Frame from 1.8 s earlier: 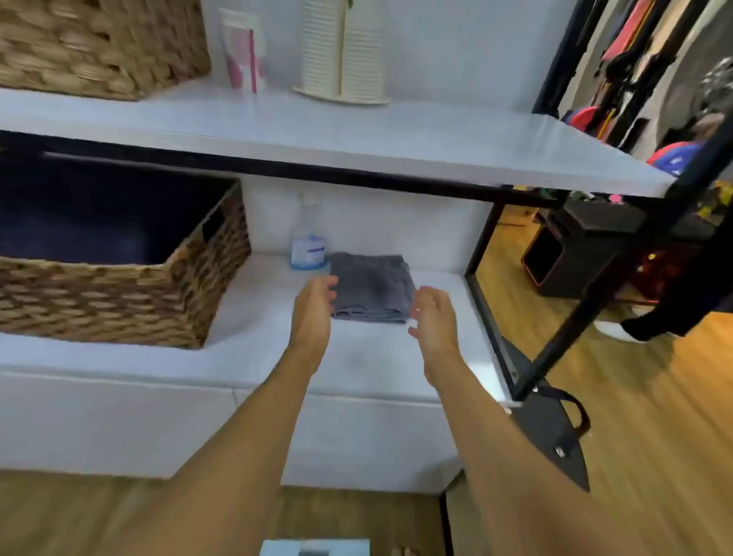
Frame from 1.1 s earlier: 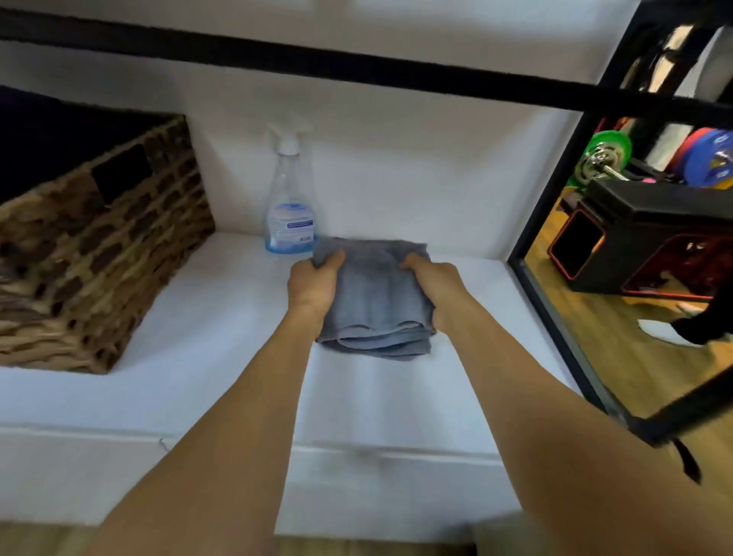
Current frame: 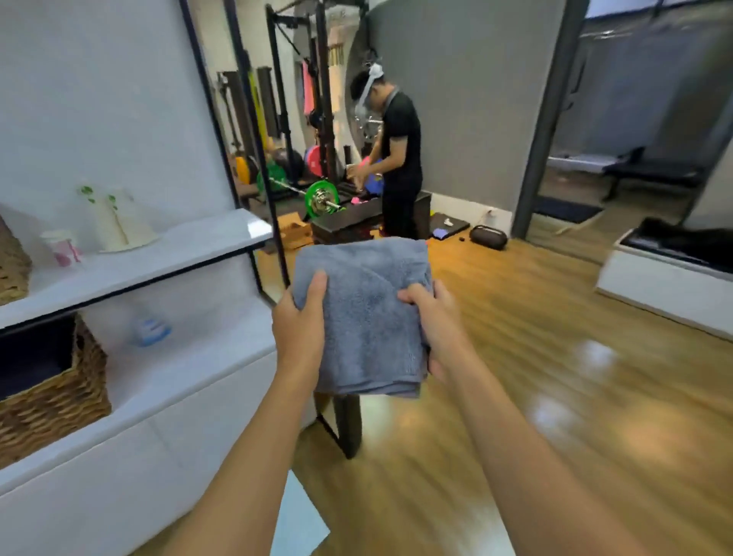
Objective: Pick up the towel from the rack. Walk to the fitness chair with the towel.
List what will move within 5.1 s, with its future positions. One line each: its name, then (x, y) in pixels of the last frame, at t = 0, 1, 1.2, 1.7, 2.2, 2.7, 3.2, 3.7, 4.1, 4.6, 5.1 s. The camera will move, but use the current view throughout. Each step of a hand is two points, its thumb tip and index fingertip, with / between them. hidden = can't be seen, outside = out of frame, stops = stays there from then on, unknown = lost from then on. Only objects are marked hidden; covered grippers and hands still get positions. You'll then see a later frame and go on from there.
gray towel: (366, 316) (611, 202) (606, 178) (594, 147) (607, 134) (623, 124) (645, 117) (660, 116) (665, 120) (656, 126) (644, 139)
left hand: (320, 271)/(324, 279) (594, 171)/(593, 182) (594, 153)/(590, 165) (584, 131)/(585, 139) (600, 122)/(601, 127) (617, 115)/(618, 120) (640, 109)/(641, 113) (656, 109)/(656, 112) (660, 114)/(660, 118) (649, 123)/(650, 125) (635, 141)/(635, 142)
right hand: (398, 295)/(401, 283) (636, 185)/(640, 188) (629, 167)/(632, 167) (608, 139)/(611, 138) (619, 126)/(622, 127) (633, 119)/(635, 118) (653, 113)/(656, 113) (667, 112)/(670, 113) (671, 114)/(672, 117) (660, 122)/(662, 123) (646, 136)/(649, 134)

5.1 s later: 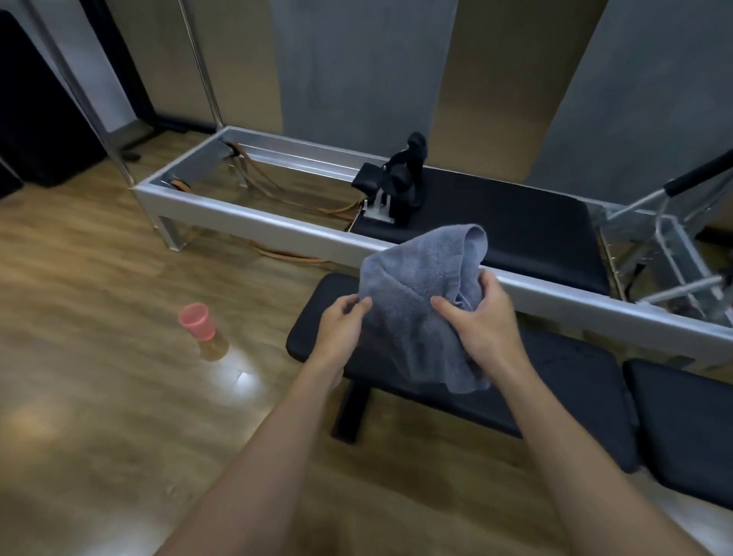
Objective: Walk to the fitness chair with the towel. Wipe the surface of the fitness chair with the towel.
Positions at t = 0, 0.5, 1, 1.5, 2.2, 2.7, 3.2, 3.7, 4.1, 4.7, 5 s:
gray towel: (421, 305) (349, 335) (356, 331) (357, 333) (356, 317) (352, 313) (340, 306) (351, 331) (376, 284) (360, 345) (384, 305)
left hand: (368, 298)/(370, 297) (326, 295)/(330, 291) (350, 293)/(348, 292) (345, 297)/(342, 289) (324, 293)/(325, 284) (330, 267)/(336, 271) (308, 264)/(321, 275) (323, 276)/(325, 274) (333, 268)/(333, 272) (342, 270)/(346, 281) (347, 263)/(349, 279)
right hand: (429, 295)/(451, 276) (351, 306)/(355, 298) (352, 313)/(359, 298) (361, 305)/(362, 298) (343, 313)/(347, 315) (334, 299)/(347, 300) (320, 296)/(330, 293) (331, 319)/(343, 317) (359, 266)/(371, 267) (341, 333)/(354, 331) (367, 291)/(379, 292)

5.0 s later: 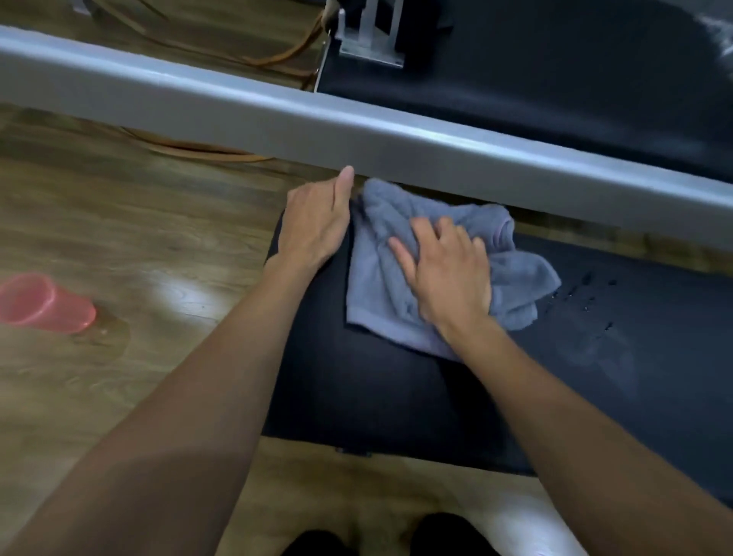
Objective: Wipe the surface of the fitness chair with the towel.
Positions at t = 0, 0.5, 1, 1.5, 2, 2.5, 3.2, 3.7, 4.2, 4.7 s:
gray towel: (441, 267) (470, 325) (509, 354) (506, 286) (579, 421) (571, 272) (632, 308) (677, 404) (703, 362) (714, 350)
left hand: (341, 169)/(344, 205) (365, 219)/(360, 211) (438, 226)/(423, 226) (443, 216)/(407, 215) (525, 233)/(480, 252) (505, 221)/(465, 240) (546, 222)/(532, 244) (562, 246)/(540, 238) (648, 234)/(587, 242) (643, 240)/(584, 257)
right hand: (399, 237)/(421, 234) (429, 302)/(450, 295) (468, 321)/(486, 315) (477, 261)/(493, 258) (543, 386)/(556, 373) (540, 243)/(554, 244) (601, 276)/(611, 268) (642, 378)/(647, 360) (664, 318)/(674, 318) (680, 312)/(683, 311)

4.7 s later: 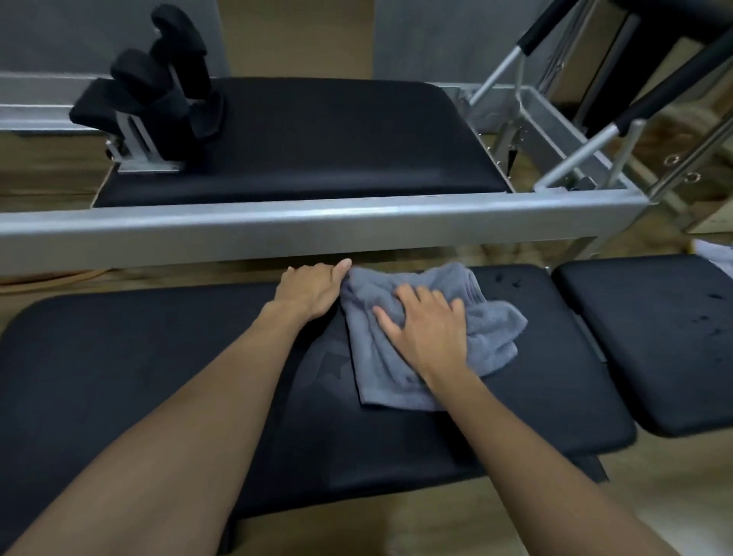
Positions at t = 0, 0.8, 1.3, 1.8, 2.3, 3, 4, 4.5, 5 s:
gray towel: (424, 332) (458, 301) (508, 364) (525, 337) (551, 324) (591, 336) (638, 303) (709, 397) (628, 272)
left hand: (345, 259)/(332, 283) (395, 263)/(367, 282) (410, 252)/(369, 266) (457, 239)/(417, 260) (465, 261)/(422, 279) (527, 257)/(481, 284) (566, 258)/(551, 262) (587, 270)/(563, 282) (589, 237)/(558, 233)
right hand: (380, 309)/(400, 306) (418, 275)/(436, 270) (466, 341)/(486, 337) (488, 303)/(502, 305) (520, 294)/(530, 287) (548, 297)/(562, 307) (578, 268)/(596, 258) (646, 373)/(655, 352) (579, 243)/(581, 243)

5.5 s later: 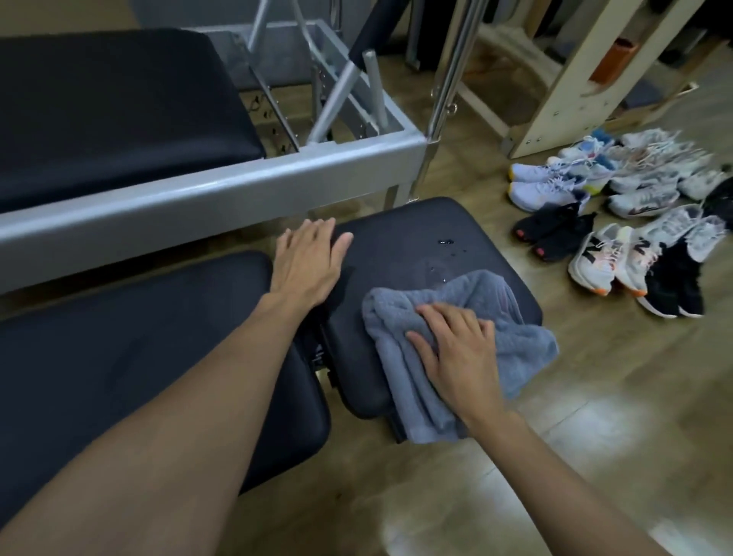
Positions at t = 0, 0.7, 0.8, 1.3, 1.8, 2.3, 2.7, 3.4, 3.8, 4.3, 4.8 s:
gray towel: (452, 350) (412, 224) (428, 243) (495, 315) (450, 215) (495, 319) (371, 326) (401, 288) (410, 287) (387, 293) (387, 298)
left hand: (342, 236)/(328, 223) (354, 216)/(346, 214) (351, 216)/(344, 209) (362, 214)/(353, 228) (359, 213)/(347, 230) (362, 251)/(362, 247) (297, 259)/(302, 251) (360, 219)/(352, 214) (387, 267)/(373, 233) (347, 300)/(348, 245) (328, 291)/(347, 246)
right hand: (414, 327)/(424, 310) (371, 206)/(384, 200) (388, 226)/(400, 216) (454, 287)/(464, 277) (415, 184)/(429, 184) (454, 282)/(477, 278) (305, 298)/(320, 290) (433, 223)/(431, 205) (424, 259)/(449, 248) (417, 299)/(432, 291) (459, 325)/(463, 286)

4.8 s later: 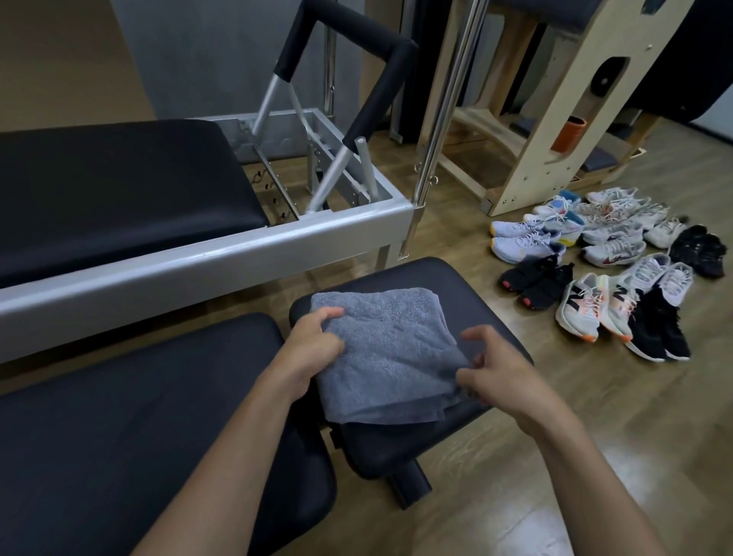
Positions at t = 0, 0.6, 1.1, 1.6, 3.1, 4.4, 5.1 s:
gray towel: (387, 355) (390, 300) (401, 348) (380, 334) (399, 296) (490, 316) (228, 408)
left hand: (332, 350)/(347, 307) (351, 250)/(348, 241) (367, 370)/(368, 375) (285, 289)/(300, 283) (313, 262)/(315, 285) (389, 263)/(381, 264) (146, 348)/(153, 326)
right hand: (456, 379)/(457, 341) (431, 252)/(433, 234) (465, 343)/(449, 337) (322, 330)/(341, 323) (342, 279)/(358, 282) (452, 288)/(468, 287) (139, 390)/(167, 369)

